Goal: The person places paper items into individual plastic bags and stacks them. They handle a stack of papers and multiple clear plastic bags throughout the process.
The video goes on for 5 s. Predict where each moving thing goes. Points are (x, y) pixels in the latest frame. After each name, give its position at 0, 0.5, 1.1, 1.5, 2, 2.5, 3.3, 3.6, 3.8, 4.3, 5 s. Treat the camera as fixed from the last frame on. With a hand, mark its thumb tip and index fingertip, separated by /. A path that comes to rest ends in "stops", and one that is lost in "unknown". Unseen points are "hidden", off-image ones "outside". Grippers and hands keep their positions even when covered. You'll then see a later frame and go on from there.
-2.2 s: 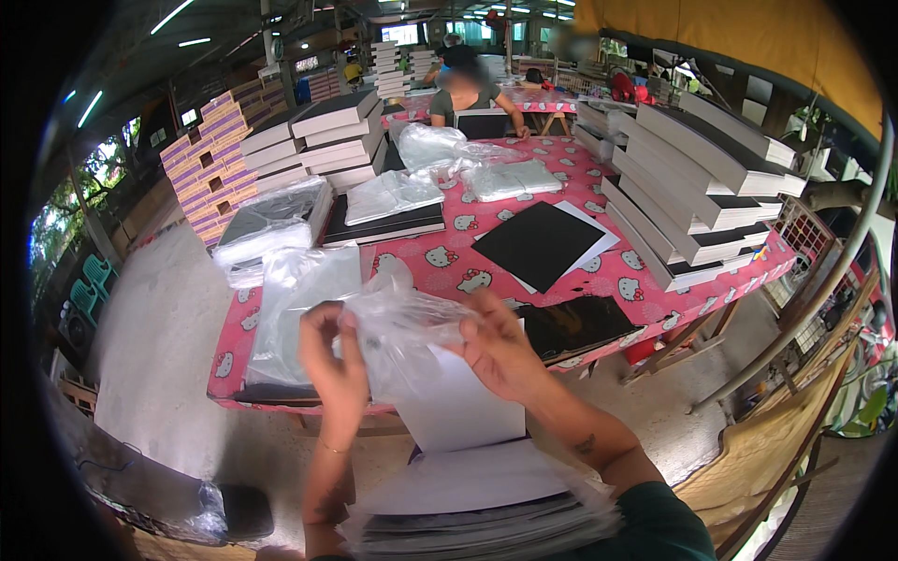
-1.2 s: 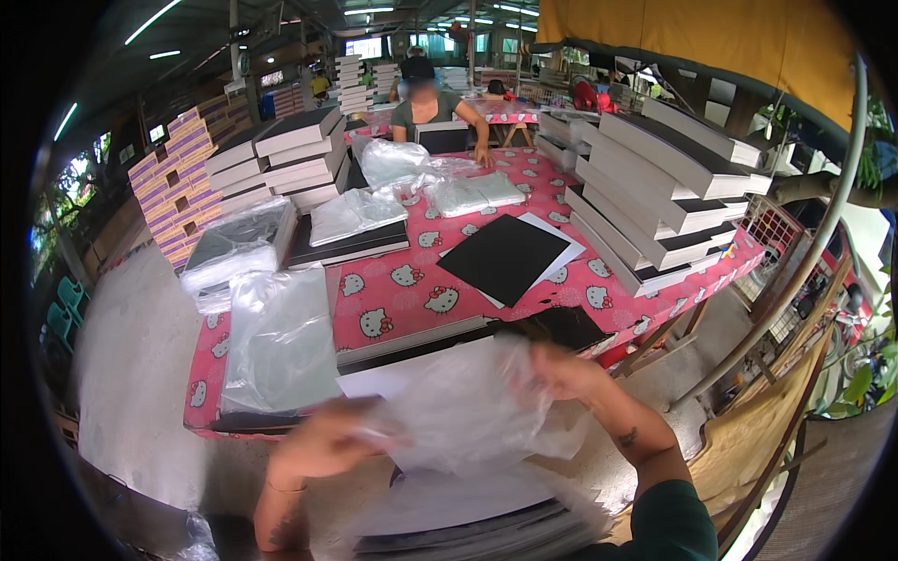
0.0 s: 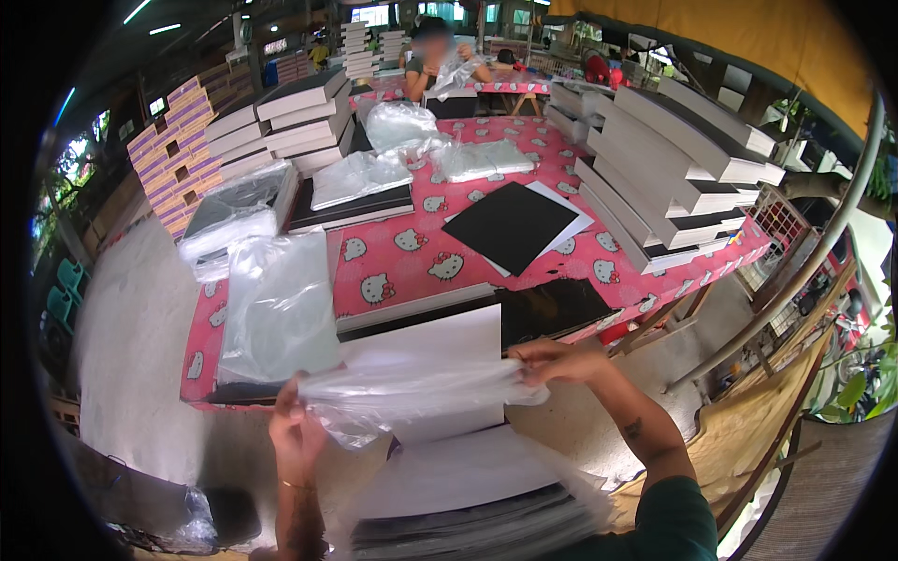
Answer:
clear plastic bag: (414, 396) (430, 381) (465, 473) (458, 476) stops
clear plastic bag: hidden hidden hidden (268, 316) (282, 289) (399, 320) (444, 312) (438, 323) (453, 335) (386, 343) (409, 357)
black and white paper board: (432, 362) (446, 400) (465, 473) stops
left hand: (316, 403)/(312, 373) (334, 390)/(339, 375) (394, 432)/(389, 437) (276, 351)/(271, 345) (276, 293)/(276, 297) (341, 311)/(349, 327) (372, 317)/(377, 324) (372, 319)/(373, 314) (403, 333)/(401, 313) (308, 317)/(307, 326) (335, 386)/(327, 352)
right hand: (526, 381)/(518, 373) (521, 360)/(509, 346) (507, 416)/(510, 407) (550, 326)/(550, 321) (428, 378)/(414, 375) (430, 309)/(418, 306) (427, 326)/(425, 327) (410, 365)/(396, 353) (402, 390)/(384, 371) (452, 348)/(441, 330) (529, 344)/(544, 325)

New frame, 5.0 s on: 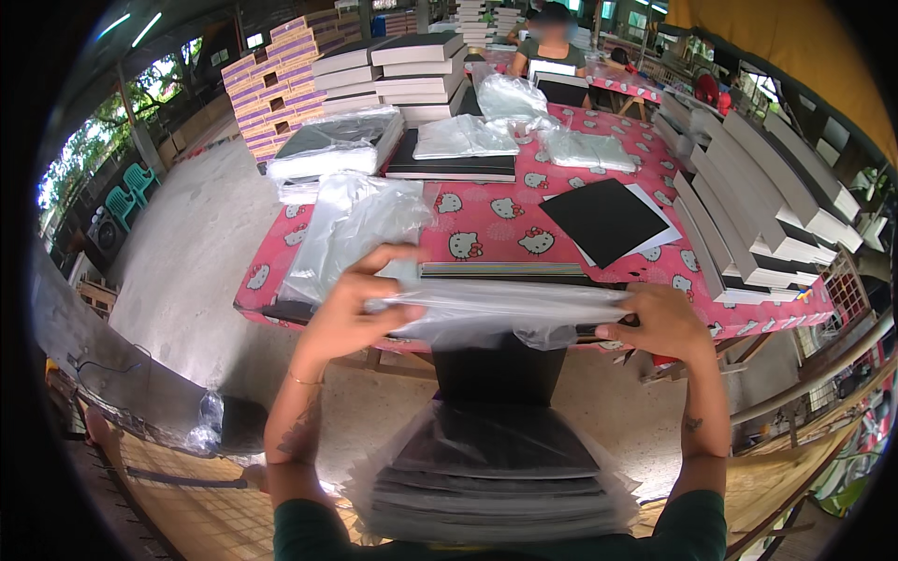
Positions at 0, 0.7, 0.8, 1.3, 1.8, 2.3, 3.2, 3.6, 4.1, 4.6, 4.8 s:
clear plastic bag: (498, 309) (508, 352) (522, 352) (499, 313) (502, 309) (498, 350) (493, 445) (497, 434) (490, 425) stops
clear plastic bag: hidden hidden hidden hidden hidden hidden (368, 248) (368, 248) (395, 237) (480, 289) (485, 288)
black and white paper board: (498, 358) (498, 358) (498, 358) (506, 343) (512, 336) (506, 367) (497, 445) (501, 434) (490, 425) stops
left hand: (421, 316)/(420, 284) (385, 293)/(413, 286) (406, 323)/(423, 317) (414, 297)/(408, 271) (412, 300)/(408, 275) (406, 321)/(414, 311) (435, 396)/(433, 396) (437, 402)/(444, 402) (393, 260)/(395, 250) (445, 279)/(446, 279) (445, 276)/(445, 279)
right hand: (609, 328)/(625, 315) (590, 373)/(582, 382) (610, 366)/(593, 374) (583, 321)/(575, 290) (588, 317)/(583, 288) (603, 335)/(586, 324) (583, 377)/(586, 372) (488, 351)/(481, 345) (437, 341)/(428, 321) (505, 293)/(510, 271) (525, 298)/(529, 277)

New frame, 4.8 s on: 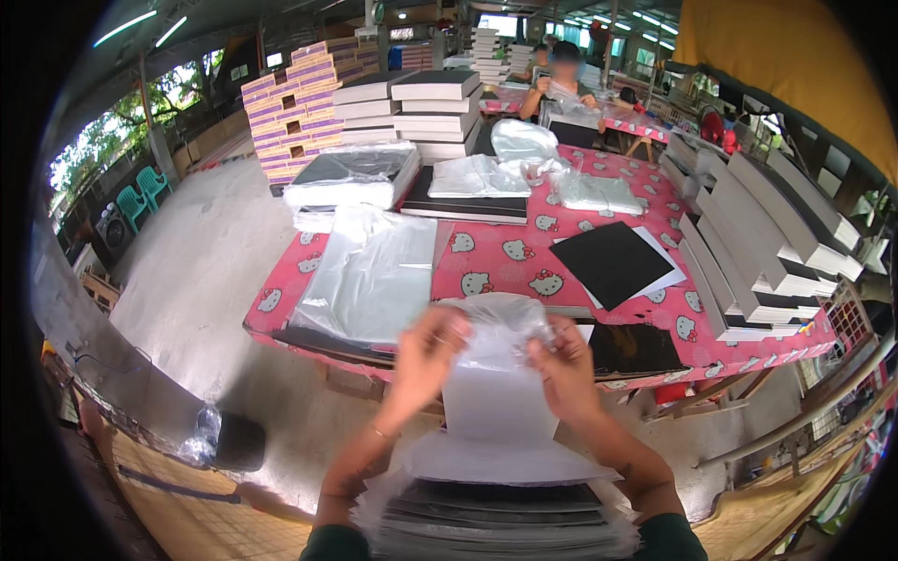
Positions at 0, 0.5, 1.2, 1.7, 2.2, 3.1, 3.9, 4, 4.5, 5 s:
clear plastic bag: (497, 331) (506, 340) (500, 377) (551, 380) (510, 377) (497, 460) (495, 473) stops
clear plastic bag: hidden hidden hidden hidden hidden (373, 277) (373, 277) (373, 277) (459, 308) (469, 288)
black and white paper board: (502, 386) (502, 386) (502, 386) (502, 386) (502, 386) (497, 459) (496, 472) stops
left hand: (460, 319)/(460, 321) (473, 359)/(486, 343) (403, 342)/(423, 336) (478, 397)/(488, 395) (393, 351)/(419, 331) (434, 440)/(438, 435) (399, 361)/(397, 356) (387, 321)/(382, 310) (506, 346)/(504, 336) (430, 300)/(424, 306)
right hand: (536, 342)/(540, 322) (571, 333)/(563, 315) (609, 380)/(603, 364) (635, 345)/(618, 342) (610, 395)/(587, 384) (559, 444)/(559, 437) (597, 414)/(599, 411) (609, 394)/(608, 393) (493, 354)/(480, 338) (549, 338)/(542, 315)

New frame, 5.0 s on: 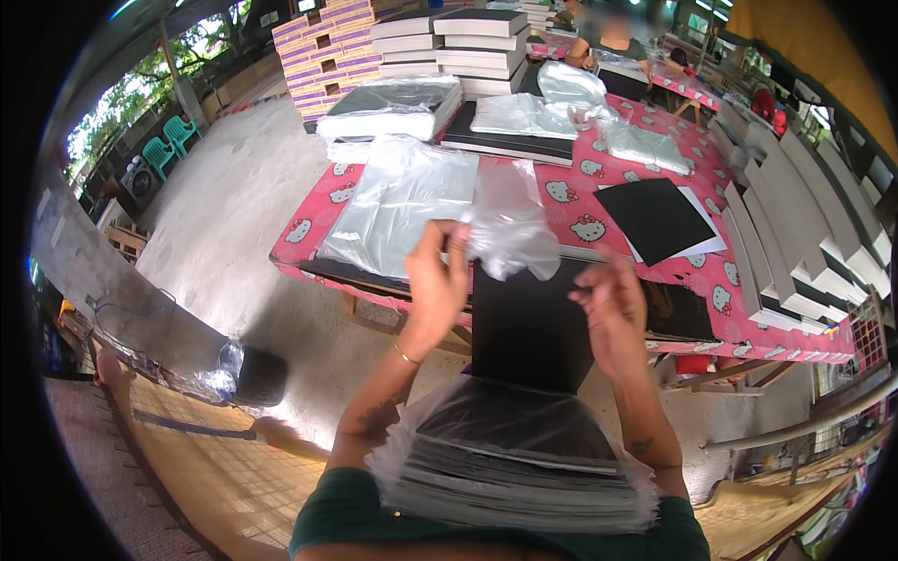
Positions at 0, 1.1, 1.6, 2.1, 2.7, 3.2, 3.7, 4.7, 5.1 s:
clear plastic bag: (508, 224) (553, 240) (534, 266) (565, 265) (628, 341) (559, 318) (551, 315) (512, 413) (521, 411)
black and white paper board: (533, 323) (533, 323) (533, 323) (533, 323) (533, 323) (533, 323) (555, 326) (516, 414) (522, 411)
left hand: (469, 229)/(462, 236) (511, 217)/(504, 207) (476, 222)/(474, 234) (530, 312)/(552, 298) (527, 362)/(504, 339) (451, 242)/(475, 251) (450, 294)/(459, 286) (459, 370)/(458, 367) (419, 253)/(416, 246)
right hand: (594, 282)/(588, 257) (571, 257)/(563, 255) (592, 278)/(587, 259) (563, 353)/(554, 353) (711, 304)/(681, 294) (642, 336)/(628, 343) (624, 337)/(621, 319) (574, 390)/(582, 386) (662, 319)/(661, 315)

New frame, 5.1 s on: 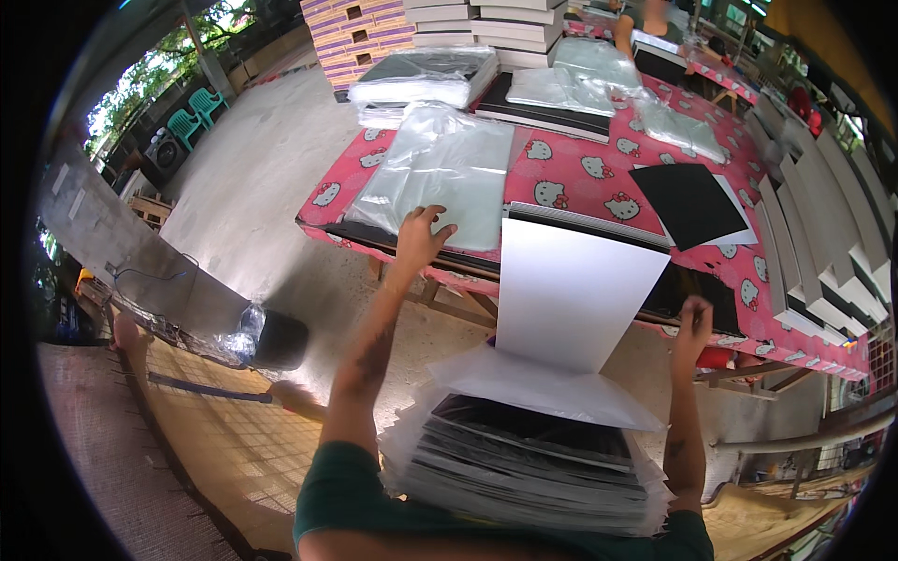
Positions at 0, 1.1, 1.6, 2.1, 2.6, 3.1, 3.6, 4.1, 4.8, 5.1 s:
clear plastic bag: (438, 175) (576, 241) (588, 250) (635, 314) (582, 260) (562, 296) (535, 391) (536, 399) stops
clear plastic bag: hidden hidden hidden hidden hidden hidden hidden (432, 176) (443, 175) (459, 171)
black and white paper board: (572, 295) (572, 295) (572, 295) (572, 295) (576, 302) (571, 324) (535, 391) (542, 399) (550, 397) (550, 397)
left hand: (446, 219)/(442, 213) (498, 242)/(516, 234) (491, 216)/(494, 197) (528, 337)/(517, 340) (497, 235)/(494, 228) (447, 239)/(463, 225) (482, 350)/(480, 347) (481, 339)/(474, 337) (462, 219)/(464, 218) (505, 169)/(509, 176)
right hand: (689, 305)/(688, 301) (665, 238)/(658, 214) (695, 283)/(703, 283) (722, 282)/(706, 285) (670, 276)/(672, 251) (657, 322)/(647, 310) (600, 366)/(599, 363) (598, 364)/(606, 361) (616, 281)/(612, 273) (541, 257)/(528, 248)

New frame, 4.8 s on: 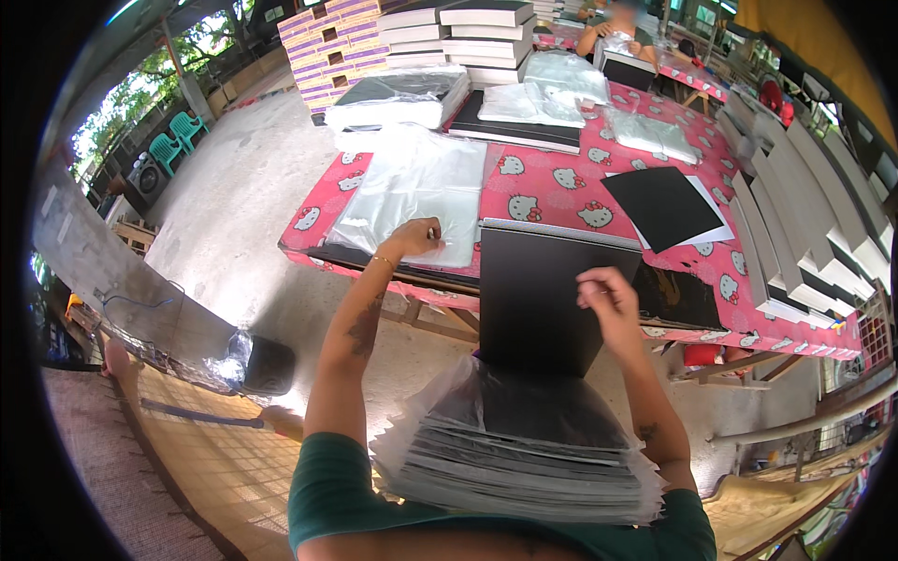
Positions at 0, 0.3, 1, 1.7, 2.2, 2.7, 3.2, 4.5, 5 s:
clear plastic bag: (414, 196) (428, 192) (423, 154) (501, 142) (498, 126) (575, 187) (546, 214) (554, 332) (537, 281)
clear plastic bag: hidden hidden (637, 185) (611, 247) (607, 224) stops
left hand: (434, 238)/(436, 237) (470, 187)/(474, 194) (319, 136)/(314, 129) (463, 104)/(475, 112) (467, 102)/(468, 119) (565, 201)/(557, 185) (470, 223)/(488, 214) (477, 296)/(486, 306) (470, 258)/(471, 236)
right hand: (586, 287)/(582, 280) (509, 270)/(497, 262) (730, 176)/(717, 171) (591, 231)/(589, 215) (595, 156)/(593, 144) (577, 206)/(572, 200) (638, 244)/(636, 189) (654, 353)/(633, 346) (626, 286)/(628, 251)

